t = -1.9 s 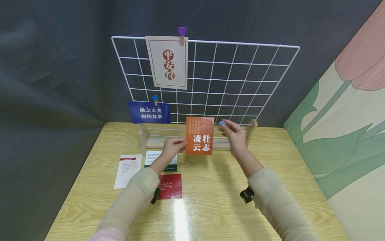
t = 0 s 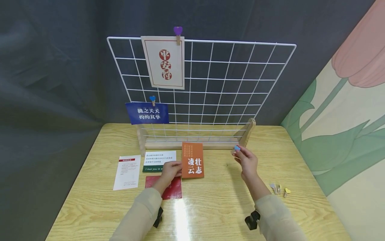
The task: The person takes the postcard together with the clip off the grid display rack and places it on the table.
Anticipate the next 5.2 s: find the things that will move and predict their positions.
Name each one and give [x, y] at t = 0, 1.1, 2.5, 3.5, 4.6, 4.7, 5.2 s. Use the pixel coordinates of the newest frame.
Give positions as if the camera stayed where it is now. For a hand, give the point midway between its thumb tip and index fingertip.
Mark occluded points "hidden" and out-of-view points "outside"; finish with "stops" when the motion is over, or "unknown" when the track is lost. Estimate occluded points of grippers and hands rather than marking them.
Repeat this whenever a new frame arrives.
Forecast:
light blue heart clip: [236, 149] [253, 170] [275, 185] stops
left hand: [187, 164] [186, 167] [184, 166] [181, 164] [163, 149] [162, 147] [156, 137]
right hand: [241, 147] [257, 168] [280, 184] [289, 182] [295, 158] [297, 155] [300, 137]

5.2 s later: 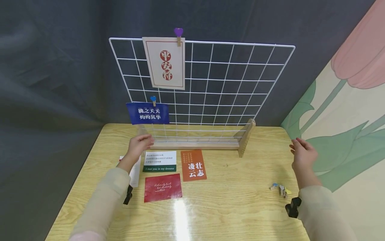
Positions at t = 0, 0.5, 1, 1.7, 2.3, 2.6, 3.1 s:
left hand: [156, 137] [156, 129] [153, 116] [153, 99] [154, 89] [154, 84] unknown
right hand: [299, 138] [302, 120] [306, 105] [317, 82] [317, 63] [304, 49] unknown

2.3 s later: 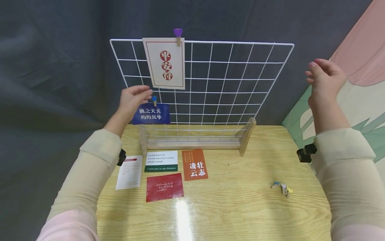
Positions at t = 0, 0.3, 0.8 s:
right hand: [316, 61] [303, 47] unknown

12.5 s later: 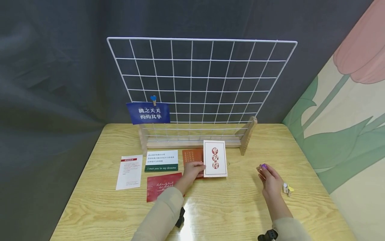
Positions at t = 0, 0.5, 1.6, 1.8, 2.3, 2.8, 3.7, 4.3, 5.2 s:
white postcard with red seal characters: [215, 159] [215, 161] [220, 167] stops
purple heart clip: [263, 167] [271, 182] [284, 196] [284, 196] [283, 197] [280, 195] stops
left hand: [210, 165] [211, 167] [216, 172] [216, 173] [217, 174] [217, 172] [212, 169] [206, 166] [191, 158]
right hand: [267, 165] [276, 179] [288, 194] [288, 195] [288, 196] [294, 201] [292, 193] [290, 188] [288, 174]

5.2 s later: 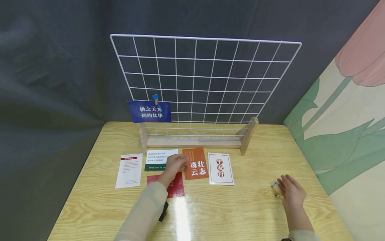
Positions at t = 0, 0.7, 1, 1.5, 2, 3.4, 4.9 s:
left hand: [192, 158] [181, 150] [177, 147] [168, 141] [161, 138] [145, 128] unknown
right hand: [288, 175] [281, 156] [277, 151] [270, 142] [258, 133] [216, 115] unknown

